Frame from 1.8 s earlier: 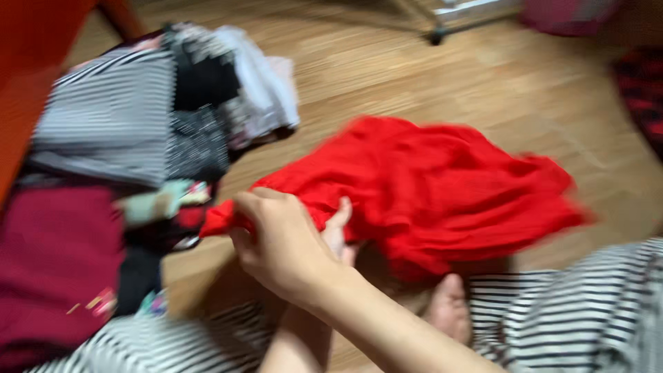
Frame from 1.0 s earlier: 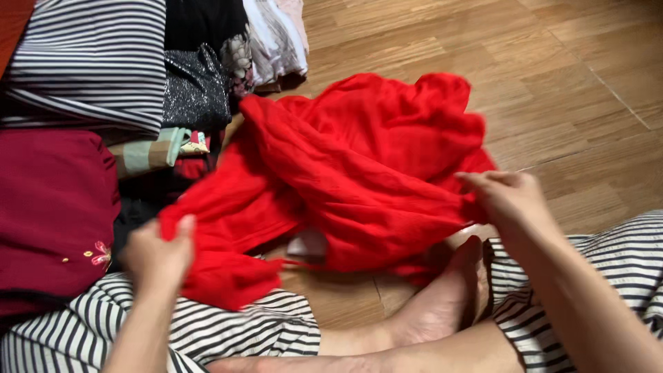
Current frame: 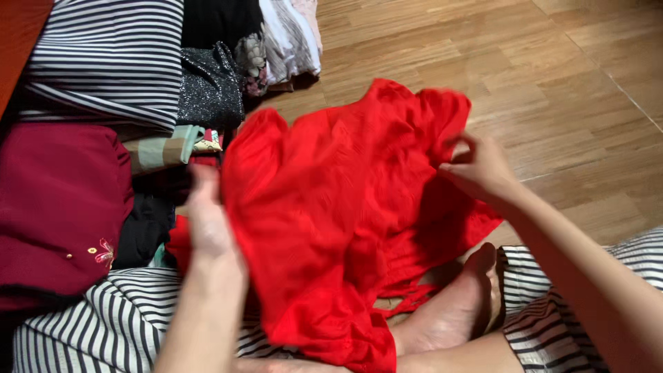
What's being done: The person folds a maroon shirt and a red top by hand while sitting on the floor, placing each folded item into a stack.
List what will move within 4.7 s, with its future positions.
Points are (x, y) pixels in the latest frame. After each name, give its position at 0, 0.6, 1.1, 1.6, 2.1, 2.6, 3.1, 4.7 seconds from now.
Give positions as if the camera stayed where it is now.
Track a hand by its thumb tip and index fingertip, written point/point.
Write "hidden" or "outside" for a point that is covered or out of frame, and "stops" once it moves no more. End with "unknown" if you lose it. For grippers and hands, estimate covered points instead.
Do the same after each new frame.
red eyelet top: (337, 212) (336, 266) (391, 68) (397, 180) (421, 184) (419, 184) outside (405, 218)
left hand: (254, 193)/(253, 175) (297, 243)/(291, 252) (205, 106)/(184, 96) (275, 218)/(282, 212) (327, 248)/(304, 227) (249, 190)/(266, 178) outside (214, 260)/(195, 277)
right hand: (442, 181)/(446, 163) (390, 239)/(399, 242) (563, 114)/(610, 63) (452, 212)/(505, 221) (504, 244)/(493, 225) (600, 306)/(569, 248) outside outside/(643, 231)

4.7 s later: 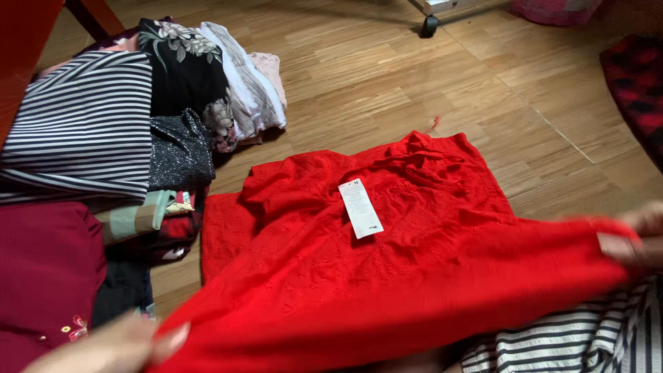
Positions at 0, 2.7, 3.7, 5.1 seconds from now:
red eyelet top: (373, 259) (403, 205) (406, 219) (413, 220)
left hand: (192, 321)/(174, 341) (195, 193)/(184, 185) (265, 295)/(255, 293) (245, 242)/(223, 252)

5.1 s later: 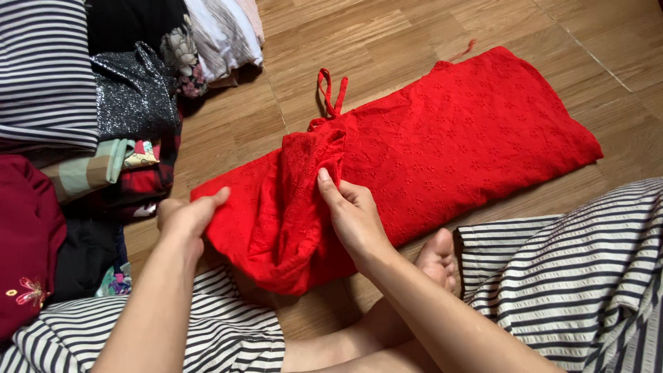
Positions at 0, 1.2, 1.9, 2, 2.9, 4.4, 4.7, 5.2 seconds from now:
red eyelet top: (409, 166) (354, 182) (370, 178) (362, 179) (401, 164) (402, 159) (402, 158) (393, 154)
left hand: (227, 196)/(205, 207) (197, 214)/(198, 232) (206, 227)/(207, 232) (200, 225)/(199, 223) (361, 249)/(319, 174) (339, 230)/(353, 186) (332, 247)/(345, 185) (357, 249)/(301, 180)
right hand: (320, 180)/(314, 208) (509, 121)/(533, 131) (276, 202)/(281, 161) (274, 213)/(281, 174) (362, 126)/(358, 114) (396, 165)/(415, 150) (395, 164)/(412, 144) (433, 128)/(450, 108)

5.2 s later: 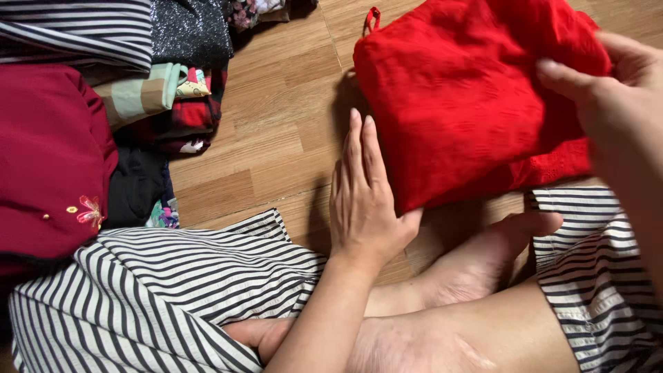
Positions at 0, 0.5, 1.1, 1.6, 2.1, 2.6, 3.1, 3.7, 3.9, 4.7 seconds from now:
red eyelet top: (477, 104) (499, 110) (507, 106) (508, 90) (432, 98) (435, 114) (425, 119) (420, 144) (420, 152) (386, 170)
left hand: (418, 207)/(372, 124) (437, 216)/(446, 133) (513, 167)/(500, 118) (507, 167)/(505, 112) (474, 189)/(484, 140) (393, 137)/(364, 170) (398, 208)/(373, 179) (411, 210)/(392, 191) (420, 207)/(397, 174) (347, 196)/(306, 205)
right hand: (527, 77)/(551, 54) (540, 102)/(569, 114) outside/(636, 115) (648, 47)/(645, 30) (435, 153)/(444, 137) (413, 187)/(388, 142) (424, 146)/(434, 134) (320, 155)/(331, 95) (374, 129)/(380, 84) (370, 117)/(373, 105)

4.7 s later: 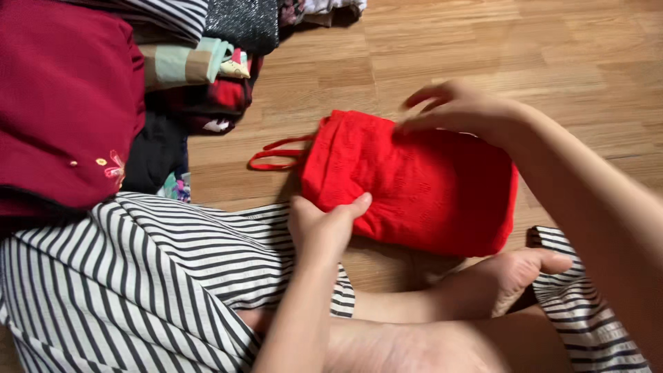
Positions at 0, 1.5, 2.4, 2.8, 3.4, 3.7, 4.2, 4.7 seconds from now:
red eyelet top: (409, 184) (444, 186) (439, 195) (446, 191) (448, 195) (442, 191) (428, 190) (450, 193)
left hand: (370, 202)/(323, 205) (367, 223)/(357, 182) (371, 185)/(361, 160) (371, 183)/(377, 203) (400, 172)/(400, 185) (362, 172)/(362, 192) (352, 156)/(342, 146) (364, 178)/(358, 193)
right hand: (405, 131)/(405, 121) (371, 188)/(395, 179) (383, 176)/(382, 190) (404, 163)/(399, 172) (446, 137)/(450, 128) (498, 150)/(496, 129) (465, 180)/(482, 135) (573, 180)/(560, 185)

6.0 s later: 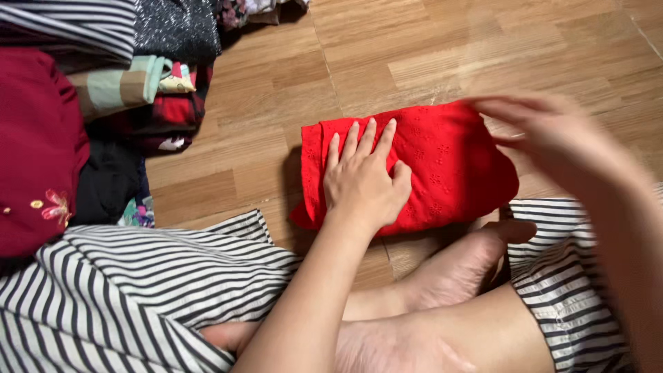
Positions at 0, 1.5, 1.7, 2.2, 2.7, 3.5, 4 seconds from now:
red eyelet top: (406, 168) (324, 130) (327, 130) (340, 136) (344, 139) stops
left hand: (403, 170)/(392, 128) (325, 200)/(328, 119) (324, 198)/(327, 120) (314, 208)/(335, 127) (311, 209)/(342, 133) (313, 217)/(348, 140) (313, 217)/(338, 140)
right hand: (477, 123)/(459, 117) (435, 167)/(434, 145) (424, 163)/(428, 136) (425, 166)/(433, 158) (456, 145)/(465, 146) (444, 173)/(444, 178) (462, 159)/(457, 167)

